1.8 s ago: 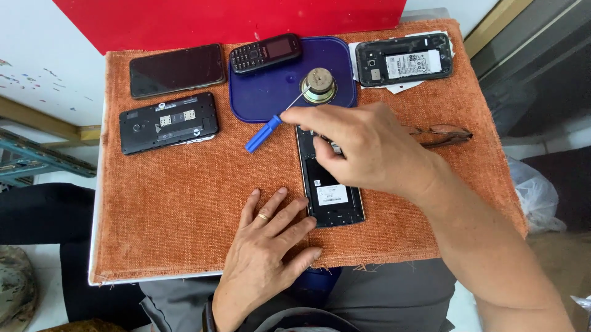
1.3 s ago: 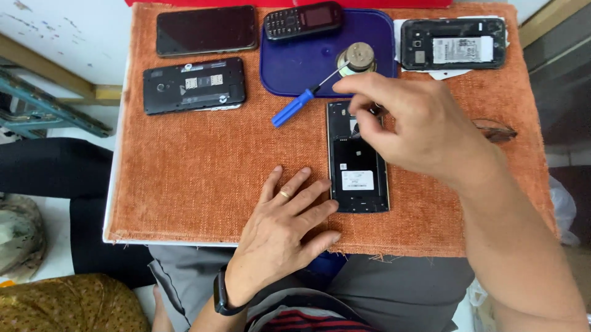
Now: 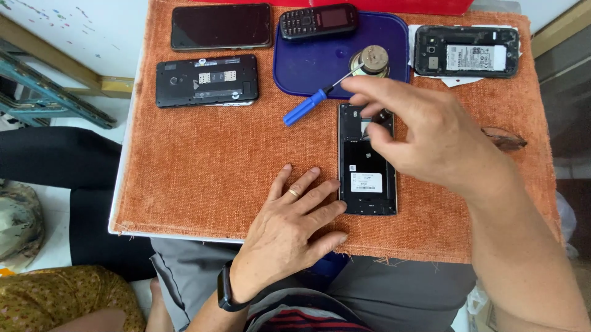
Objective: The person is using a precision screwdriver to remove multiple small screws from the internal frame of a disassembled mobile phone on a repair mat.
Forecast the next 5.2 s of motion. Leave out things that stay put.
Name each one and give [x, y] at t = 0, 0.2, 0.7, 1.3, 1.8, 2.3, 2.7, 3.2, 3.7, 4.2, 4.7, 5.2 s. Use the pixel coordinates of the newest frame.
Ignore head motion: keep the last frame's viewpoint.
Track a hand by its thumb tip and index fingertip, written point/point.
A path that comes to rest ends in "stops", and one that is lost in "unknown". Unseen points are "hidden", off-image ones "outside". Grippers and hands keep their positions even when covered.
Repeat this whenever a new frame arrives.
black precision screwdriver: [380, 117] [385, 115] [388, 109] [390, 104] [437, 65] [459, 46] [472, 35] [452, 63] [444, 76] [425, 101] [422, 106] [421, 108]
left hand: [347, 237]/[343, 206] [346, 237]/[342, 207] [347, 237]/[343, 206] [348, 238]/[345, 207] [338, 179]/[338, 148] [381, 85]/[373, 85] [376, 64]/[357, 67] [303, 144]/[301, 149] [345, 235]/[344, 203] [342, 224]/[340, 199] stops
right hand: [373, 123]/[345, 84] [378, 116]/[351, 80] [370, 115]/[364, 73] [375, 113]/[357, 62] [423, 65]/outside [439, 45]/outside [458, 28]/outside [421, 60]/[440, 9] [434, 78]/[440, 57] [410, 88]/[417, 88] [410, 96]/[418, 99] [406, 95]/[422, 110]

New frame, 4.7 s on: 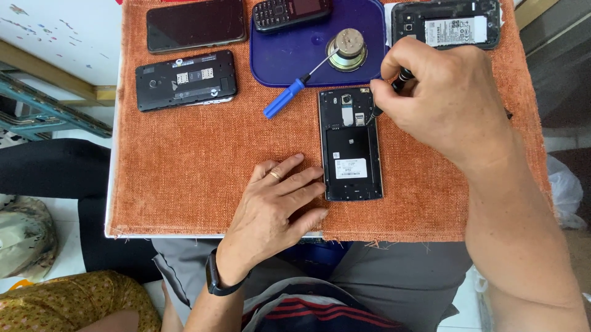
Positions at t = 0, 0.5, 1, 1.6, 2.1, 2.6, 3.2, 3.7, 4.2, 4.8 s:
black precision screwdriver: [397, 85] [397, 87] [398, 87] [397, 92] [386, 95] [391, 91] [390, 90] [395, 88] [397, 90] [389, 93]
left hand: [327, 211]/[325, 187] [327, 212]/[325, 188] [327, 212]/[325, 188] [331, 217]/[328, 196] [332, 215]/[329, 195] [331, 214]/[328, 194] [332, 217]/[328, 193] [330, 215]/[328, 196] [334, 228]/[329, 199] [331, 217]/[329, 200]
right hand: [386, 76]/[393, 78] [381, 76]/[397, 89] [383, 78]/[395, 86] [380, 80]/[384, 88] [382, 95]/[362, 81] [374, 82]/[366, 74] [376, 86]/[367, 71] [380, 87]/[369, 70] [392, 96]/[368, 69] [381, 93]/[357, 70]

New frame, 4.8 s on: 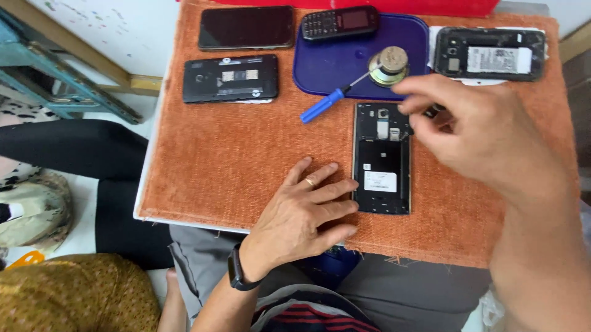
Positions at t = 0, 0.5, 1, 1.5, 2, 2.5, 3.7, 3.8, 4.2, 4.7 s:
black precision screwdriver: [429, 113] [441, 108] [428, 115] [440, 107] [435, 111] [430, 113] [433, 115] [431, 117] [438, 111] [430, 116]
left hand: [358, 227]/[355, 210] [365, 246]/[363, 192] [363, 235]/[362, 190] [361, 234]/[361, 191] [362, 233]/[361, 191] [360, 231]/[360, 191] [365, 250]/[361, 192] [365, 250]/[361, 192] [365, 250]/[361, 180] [364, 255]/[365, 178]
right hand: [421, 112]/[400, 87] [409, 108]/[414, 84] [417, 119]/[395, 84] [429, 97]/[412, 76] [421, 101]/[410, 80] [424, 112]/[399, 86] [422, 120]/[399, 96] [415, 117]/[402, 98] [413, 104]/[412, 91] [422, 123]/[394, 93]

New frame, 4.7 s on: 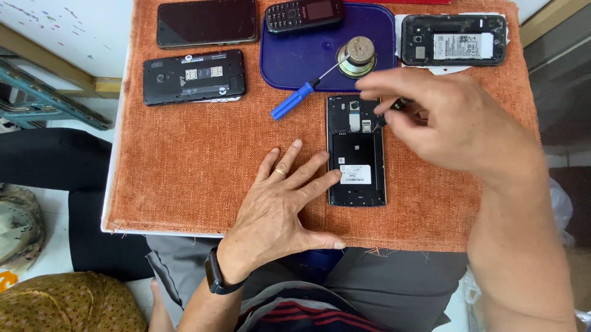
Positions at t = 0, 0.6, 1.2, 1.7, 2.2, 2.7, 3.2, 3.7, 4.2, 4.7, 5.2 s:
black precision screwdriver: [397, 106] [398, 104] [407, 100] [404, 102] [403, 102] [404, 100] [397, 105] [409, 97] [398, 105] [405, 101] [409, 101]
left hand: [342, 249]/[339, 171] [344, 248]/[340, 178] [343, 249]/[341, 179] [344, 244]/[339, 183] [341, 235]/[338, 182] stops
right hand: [390, 113]/[360, 84] [383, 109]/[360, 81] [390, 97]/[375, 84] [383, 100]/[373, 83] [388, 108]/[368, 80] [381, 97]/[377, 78] [388, 112]/[361, 86] [384, 91]/[387, 75] [386, 110]/[366, 87] [391, 104]/[380, 70] [385, 93]/[386, 89]

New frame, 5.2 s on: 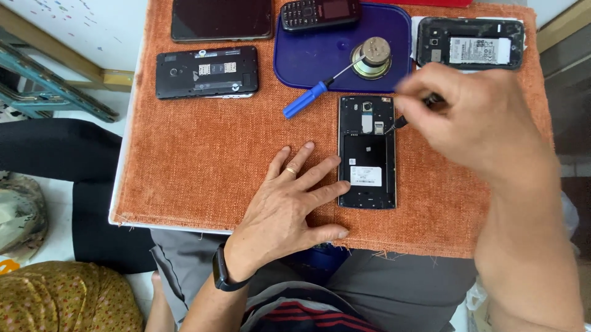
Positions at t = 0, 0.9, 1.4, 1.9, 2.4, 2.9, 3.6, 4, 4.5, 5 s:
black precision screwdriver: [426, 103] [423, 102] [409, 111] [426, 101] [414, 109] [422, 102] [424, 101] [420, 106] stops
left hand: [348, 235]/[347, 185] [349, 236]/[349, 185] [349, 234]/[348, 186] [349, 236]/[349, 186] [349, 236]/[348, 182] [348, 235]/[348, 188] [347, 235]/[349, 192] [348, 234]/[352, 185] [353, 233]/[352, 184] [351, 224]/[351, 186]
right hand: [401, 95]/[403, 91] [396, 99]/[396, 81] [409, 117]/[373, 79] [402, 95]/[401, 73] [405, 114]/[380, 90] [402, 93]/[397, 74] [405, 95]/[400, 76] [420, 110]/[393, 74] [414, 101]/[398, 76] [407, 105]/[391, 82]

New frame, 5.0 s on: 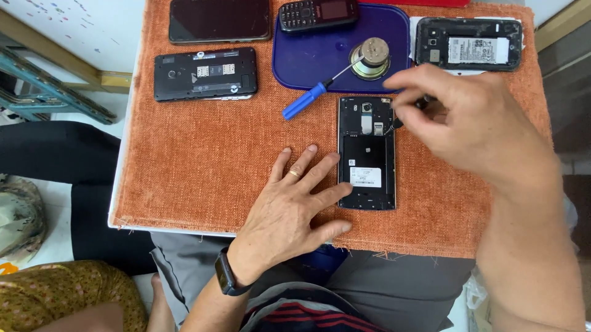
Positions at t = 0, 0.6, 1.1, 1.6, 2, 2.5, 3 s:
black precision screwdriver: [418, 105] [420, 103] [420, 102] [412, 109] [417, 105] [409, 118] [421, 104]
left hand: [351, 225]/[349, 187] [357, 212]/[349, 191] [357, 215]/[350, 190] [355, 231]/[350, 193] [354, 225]/[349, 193] [363, 238]/[348, 192] [361, 227]/[348, 193]
right hand: [405, 106]/[389, 84] [402, 101]/[397, 79] [402, 102]/[391, 82] [393, 104]/[386, 91] [395, 95]/[395, 85] [396, 123]/[372, 106] [398, 101]/[399, 84]

